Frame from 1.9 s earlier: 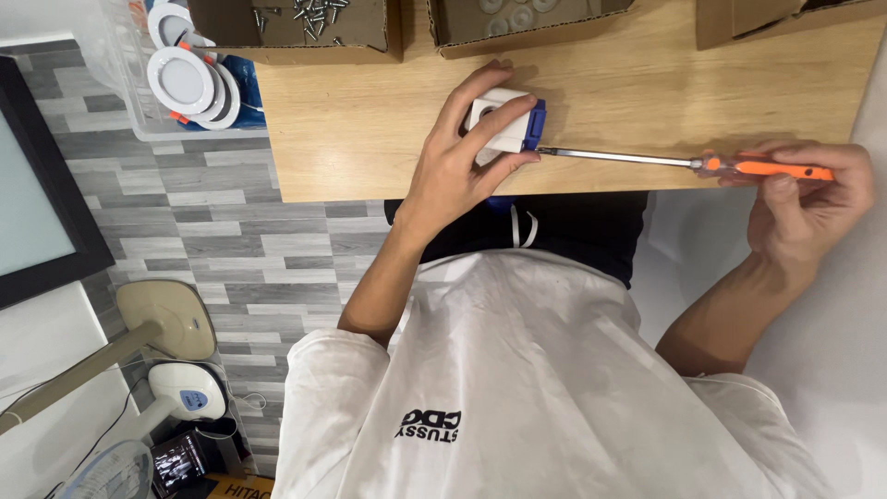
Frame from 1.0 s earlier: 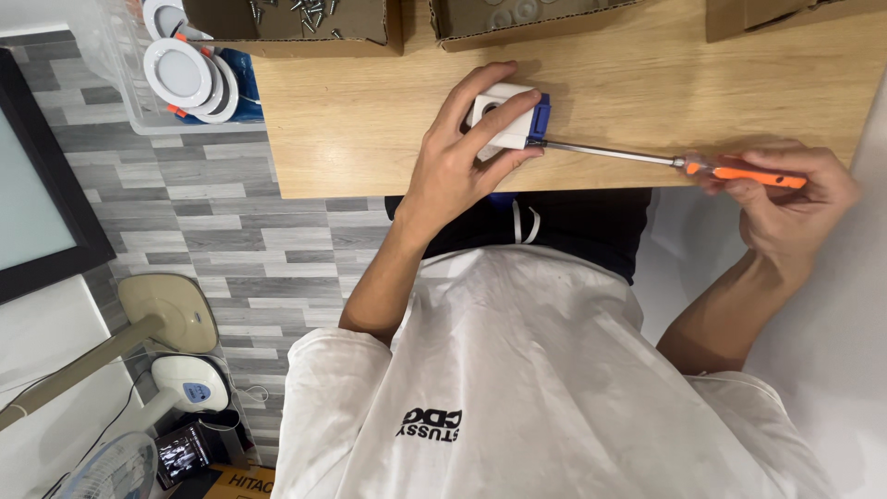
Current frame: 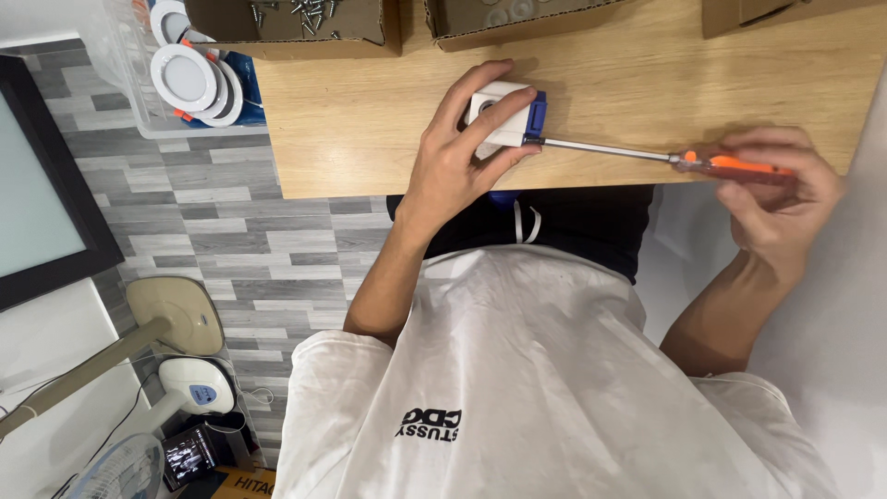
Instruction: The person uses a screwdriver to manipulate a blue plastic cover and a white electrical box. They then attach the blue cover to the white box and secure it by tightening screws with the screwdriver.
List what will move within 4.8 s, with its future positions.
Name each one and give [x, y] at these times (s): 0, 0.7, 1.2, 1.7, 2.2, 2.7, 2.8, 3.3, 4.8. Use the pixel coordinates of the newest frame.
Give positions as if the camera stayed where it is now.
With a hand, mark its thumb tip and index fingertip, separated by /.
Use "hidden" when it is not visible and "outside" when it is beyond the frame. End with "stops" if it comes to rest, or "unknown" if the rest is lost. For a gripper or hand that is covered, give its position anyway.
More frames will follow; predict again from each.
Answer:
right hand: [728, 184]/[738, 149] [720, 190]/[741, 159] [728, 181]/[736, 170] [735, 159]/[724, 158] [747, 168]/[726, 167] [717, 192]/[742, 178] [747, 172]/[728, 160] [719, 190]/[737, 178] [710, 196]/[738, 176]

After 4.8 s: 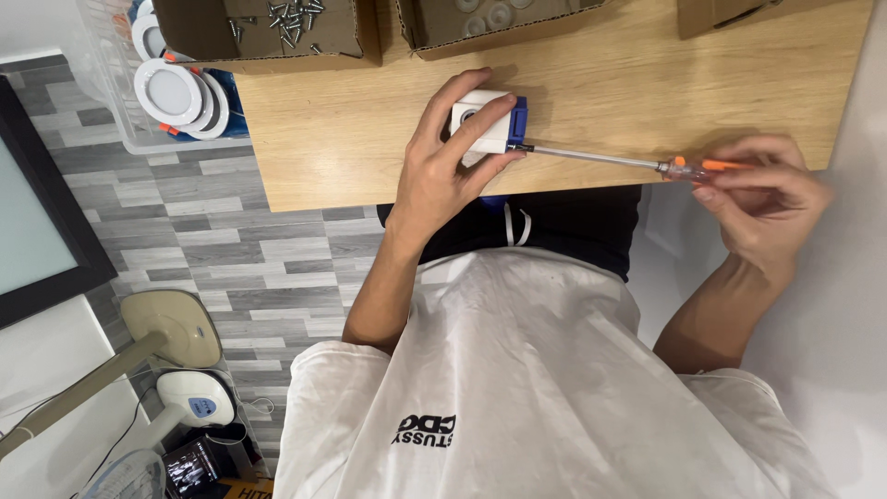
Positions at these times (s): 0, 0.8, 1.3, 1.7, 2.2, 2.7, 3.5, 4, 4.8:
orange-handled screwdriver: [656, 166] [661, 166] [672, 169] [686, 163] [713, 141] [692, 163] [656, 168] [648, 174] [648, 177]
white electrical box with blue cover: [488, 122] [488, 123] [489, 123] [489, 123] [489, 123] [488, 141] [485, 147] stops
small silver screw: [514, 147] [518, 147] [528, 157] [349, 36] hidden hidden hidden hidden hidden
left hand: [525, 148]/[509, 99] [523, 146]/[510, 100] [516, 156]/[521, 155] [347, 45]/[342, 55] [525, 165]/[491, 95] [520, 169]/[505, 135] [524, 179]/[513, 136] stops
right hand: [693, 194]/[719, 173] [695, 183]/[720, 198] [707, 189]/[733, 204] [721, 185]/[752, 197] [802, 168]/[811, 148] [794, 176]/[792, 159] [757, 173]/[735, 155] [698, 192]/[717, 176] [695, 216]/[715, 170]

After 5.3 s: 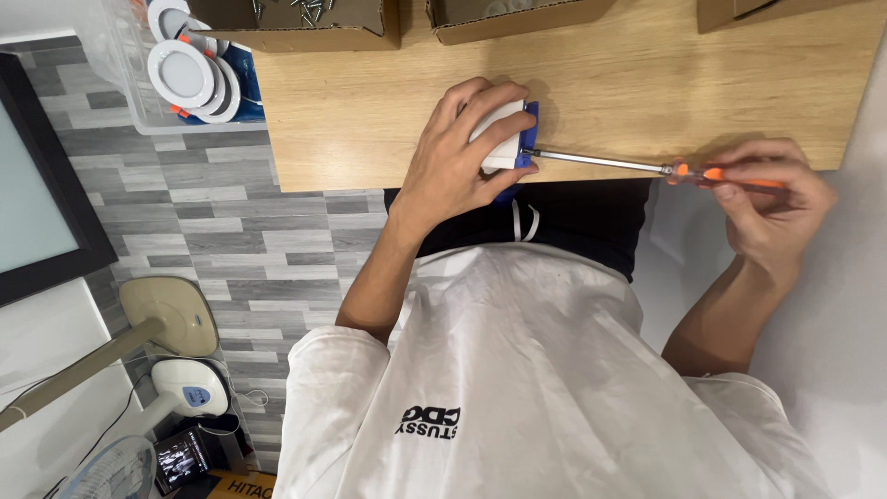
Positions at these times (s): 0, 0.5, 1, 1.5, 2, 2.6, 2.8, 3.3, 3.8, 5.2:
orange-handled screwdriver: [661, 169] [662, 168] [660, 164] [658, 166] [661, 174] [665, 167] [664, 168] [666, 160] [671, 160] [728, 143]
white electrical box with blue cover: [502, 134] [503, 133] [506, 136] [513, 147] [514, 151] [504, 134] stops
small silver screw: [525, 151] [527, 147] [526, 140] [526, 137] [528, 141] [530, 132] [532, 133] [534, 123] [535, 124] hidden
left hand: [540, 159]/[529, 121] [542, 162]/[530, 120] [543, 164]/[533, 122] [527, 170]/[540, 136] [530, 173]/[539, 136] [519, 156]/[528, 126] [517, 154]/[526, 123] [515, 159]/[524, 132] [519, 158]/[525, 131] outside/[284, 32]
right hand: [717, 182]/[729, 170] [727, 166]/[724, 163] [728, 155]/[717, 158] [739, 157]/[703, 169] [735, 175]/[715, 174] [736, 186]/[725, 168] [732, 168]/[723, 168] [751, 156]/[721, 168] [727, 186]/[737, 176] [809, 175]/[811, 165]

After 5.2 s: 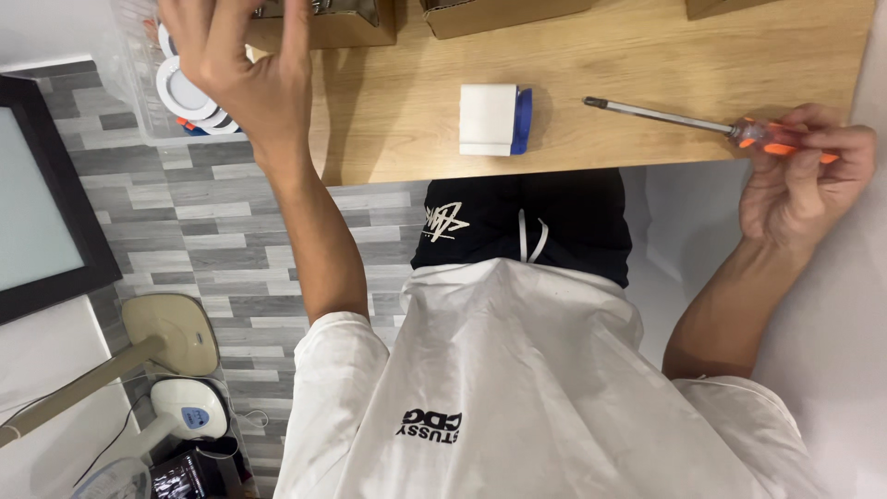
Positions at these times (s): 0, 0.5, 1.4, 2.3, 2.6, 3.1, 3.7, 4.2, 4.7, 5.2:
orange-handled screwdriver: [723, 129] [710, 140] [696, 158] [682, 166] [675, 170] stops
white electrical box with blue cover: [495, 119] [494, 116] [514, 123] stops
left hand: outside/[276, 12] [532, 153]/[507, 75] [540, 145]/[534, 127] [529, 146]/[545, 125] stops
right hand: [808, 154]/[810, 146] [800, 149]/[812, 136] [793, 161]/[798, 151] [746, 184]/[776, 168] [763, 163]/[738, 181] [727, 187]/[748, 172] [742, 178]/[746, 170] [750, 161]/[730, 163] [727, 196]/[749, 174] [742, 177]/[747, 170]

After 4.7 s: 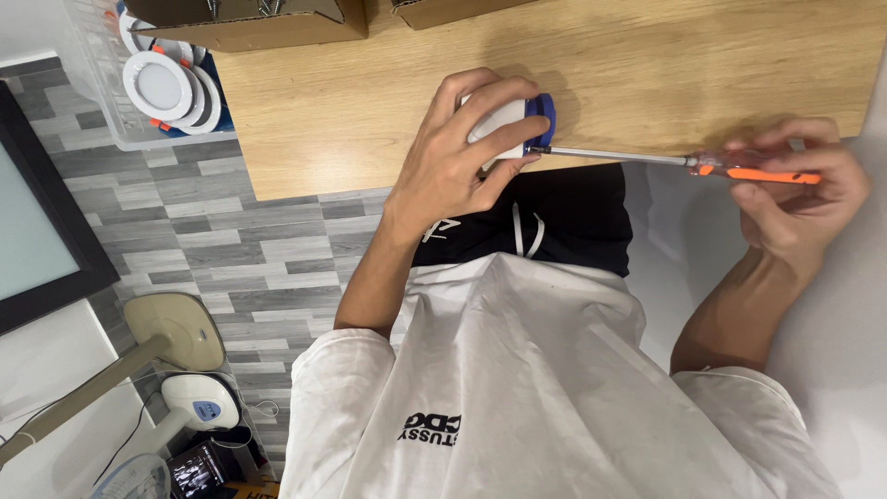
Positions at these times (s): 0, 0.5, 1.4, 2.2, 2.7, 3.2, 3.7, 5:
orange-handled screwdriver: [686, 161] [685, 161] [686, 158] [683, 160] [681, 162] [681, 164] [682, 162] [707, 166]
left hand: [530, 146]/[544, 126] [527, 146]/[545, 126] [533, 147]/[544, 127] [525, 146]/[540, 128] [522, 145]/[539, 127] [527, 145]/[540, 129] [529, 143]/[541, 129] [541, 144]/[541, 145]
right hand: [742, 190]/[766, 165] [758, 168]/[763, 158] [745, 172]/[766, 156] [739, 184]/[759, 154] [744, 171]/[752, 159] [756, 165]/[742, 153] [729, 183]/[749, 180] [775, 192]/[787, 179]

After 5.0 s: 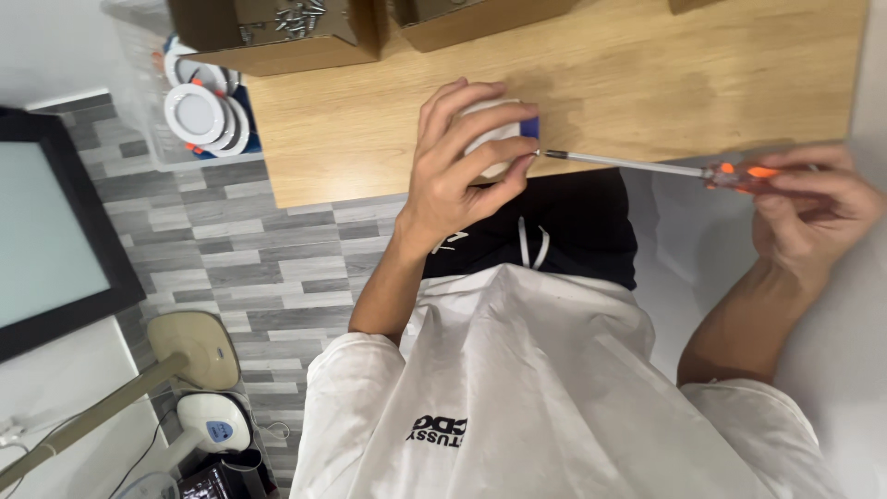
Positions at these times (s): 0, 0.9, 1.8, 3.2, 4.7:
orange-handled screwdriver: [699, 172] [708, 153] [706, 173] [681, 179] [679, 178]
white electrical box with blue cover: [499, 136] [493, 136] [508, 144] [516, 145] [521, 144]
left hand: [532, 145]/[531, 146] [490, 144]/[462, 83] [548, 178]/[533, 151] [543, 170]/[548, 151] [548, 166]/[549, 151]
right hand: [765, 193]/[777, 181] [777, 189]/[795, 168] [824, 181]/[810, 166] [730, 197]/[755, 189] [763, 170]/[748, 159]

